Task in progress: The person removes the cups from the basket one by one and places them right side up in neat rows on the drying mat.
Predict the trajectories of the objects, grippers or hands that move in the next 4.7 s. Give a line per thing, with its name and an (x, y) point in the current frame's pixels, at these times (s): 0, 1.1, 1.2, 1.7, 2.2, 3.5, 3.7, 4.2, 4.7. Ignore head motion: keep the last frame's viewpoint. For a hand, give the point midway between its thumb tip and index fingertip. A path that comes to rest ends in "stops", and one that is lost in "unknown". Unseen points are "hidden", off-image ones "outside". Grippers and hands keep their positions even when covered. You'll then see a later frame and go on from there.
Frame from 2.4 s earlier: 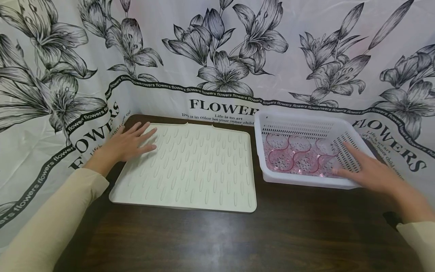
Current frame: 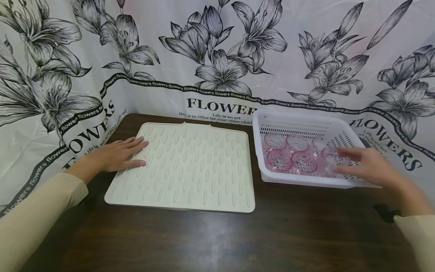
clear pink cup: (332, 162) (316, 137) (310, 137) (277, 140) (249, 152) (224, 179) (225, 178) (229, 180) (229, 180)
right hand: (332, 159) (315, 137) (310, 137) (275, 140) (247, 153) (220, 177) (220, 176) (224, 171) (263, 145)

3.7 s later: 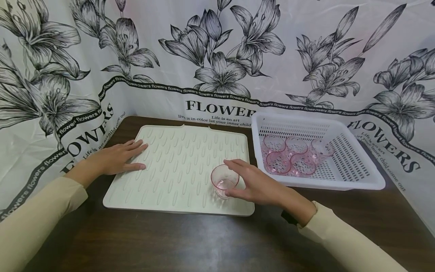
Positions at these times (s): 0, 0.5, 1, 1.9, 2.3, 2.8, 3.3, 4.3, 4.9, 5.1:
right hand: (219, 178) (223, 174) (262, 147) (307, 128) (314, 129) (319, 134) (321, 140) (319, 145) (316, 148) (315, 148)

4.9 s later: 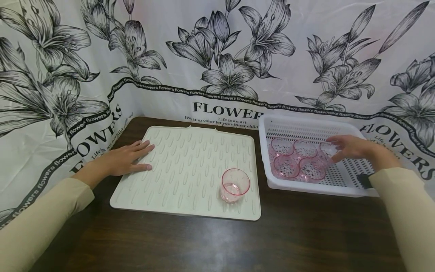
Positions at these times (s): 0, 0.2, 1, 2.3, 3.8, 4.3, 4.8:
clear pink cup: (329, 153) (329, 152) (330, 139) (297, 121) (238, 144) (235, 146) (232, 149)
right hand: (326, 151) (325, 151) (330, 135) (294, 117) (232, 141) (229, 143) (227, 144)

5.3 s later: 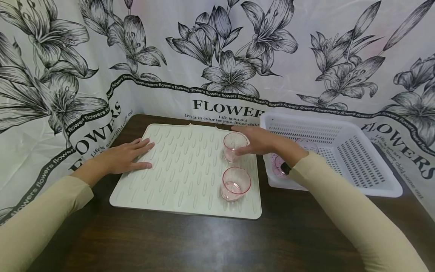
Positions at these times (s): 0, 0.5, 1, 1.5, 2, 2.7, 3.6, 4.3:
clear pink cup: (312, 168) (312, 168) (312, 168) (312, 168) (312, 168) (312, 169) (320, 162) (309, 142)
right hand: (229, 139) (261, 123) (300, 141) (314, 157) (317, 166) (307, 167) (316, 160) (306, 138)

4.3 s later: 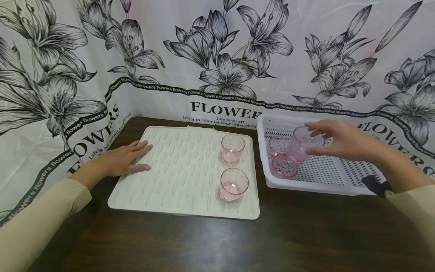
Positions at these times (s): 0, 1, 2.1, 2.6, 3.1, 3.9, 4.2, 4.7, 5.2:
clear pink cup: (305, 142) (242, 138) (196, 169) (189, 177) stops
right hand: (302, 138) (235, 134) (188, 167) (181, 175) (180, 177) (206, 150) (238, 138) (280, 136) (296, 143)

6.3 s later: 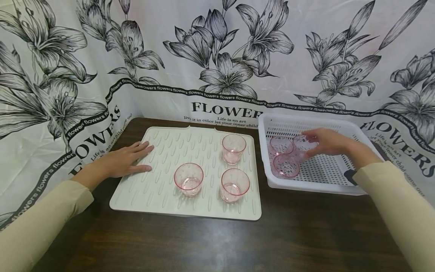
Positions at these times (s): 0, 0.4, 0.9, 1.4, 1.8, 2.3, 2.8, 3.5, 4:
clear pink cup: (303, 147) (307, 133) (293, 121) (264, 115) (233, 119) (206, 132) (198, 141) (191, 147) (192, 147)
right hand: (298, 145) (303, 130) (290, 117) (261, 110) (228, 115) (200, 126) (192, 136) (184, 142) (187, 132)

